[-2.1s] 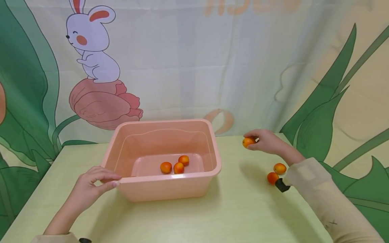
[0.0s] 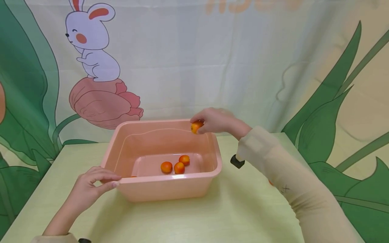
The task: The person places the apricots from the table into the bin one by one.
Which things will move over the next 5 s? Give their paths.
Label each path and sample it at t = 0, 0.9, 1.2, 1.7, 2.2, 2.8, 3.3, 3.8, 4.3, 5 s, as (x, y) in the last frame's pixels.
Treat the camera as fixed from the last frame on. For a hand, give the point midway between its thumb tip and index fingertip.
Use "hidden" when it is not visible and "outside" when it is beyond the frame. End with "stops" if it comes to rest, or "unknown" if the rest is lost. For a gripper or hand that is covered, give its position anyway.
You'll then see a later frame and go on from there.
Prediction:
yellow-orange apricot: (196, 127) (178, 128) (176, 131) (173, 136) (171, 142) (168, 149) (166, 156) stops
right hand: (195, 129) (178, 128) (176, 132) (176, 137) (175, 142) unknown

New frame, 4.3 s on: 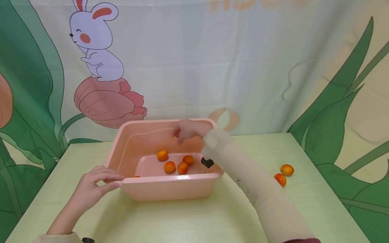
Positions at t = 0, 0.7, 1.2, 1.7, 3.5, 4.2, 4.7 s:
red-orange apricot: (280, 180) (280, 180) (280, 180) (280, 180) (277, 183) (271, 165) (264, 153)
right hand: (177, 138) (205, 128) (234, 138) (251, 151) (268, 176) (263, 161) (256, 149)

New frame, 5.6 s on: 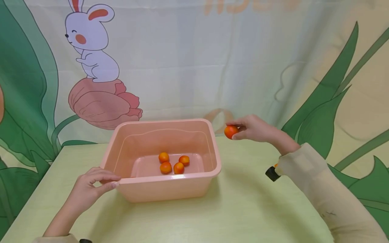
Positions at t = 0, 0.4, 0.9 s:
red-orange apricot: (231, 132) (217, 122) (202, 109)
right hand: (226, 130) (213, 121) (200, 112)

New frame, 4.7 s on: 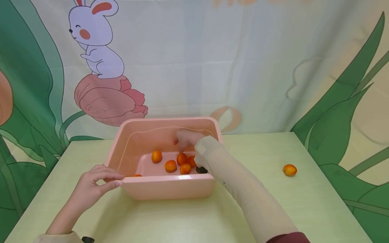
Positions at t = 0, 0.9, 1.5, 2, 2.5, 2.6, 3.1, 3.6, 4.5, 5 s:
yellow-orange apricot: (290, 170) (290, 170) (290, 170) (290, 170) (290, 170) (290, 170) (290, 170) (291, 171) (286, 163) (278, 154)
right hand: (178, 144) (195, 126) (232, 132) (252, 141) (266, 150) (268, 151) (272, 158) (277, 162) (275, 155) (268, 148)

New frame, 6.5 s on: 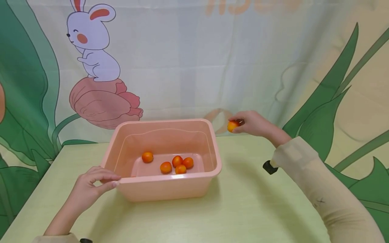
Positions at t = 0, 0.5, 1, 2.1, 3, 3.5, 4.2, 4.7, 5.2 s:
yellow-orange apricot: (233, 126) (217, 120) (199, 118) (177, 124) (167, 137) (165, 139) (164, 143) (167, 158) (167, 158)
right hand: (228, 126) (213, 121) (196, 119) (176, 124) (173, 137) unknown

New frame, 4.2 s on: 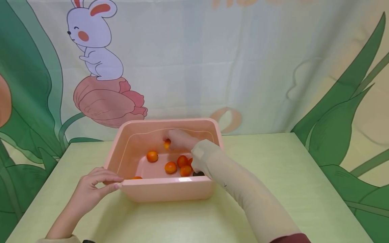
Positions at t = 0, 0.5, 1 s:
yellow-orange apricot: (168, 144) (171, 159) (171, 159)

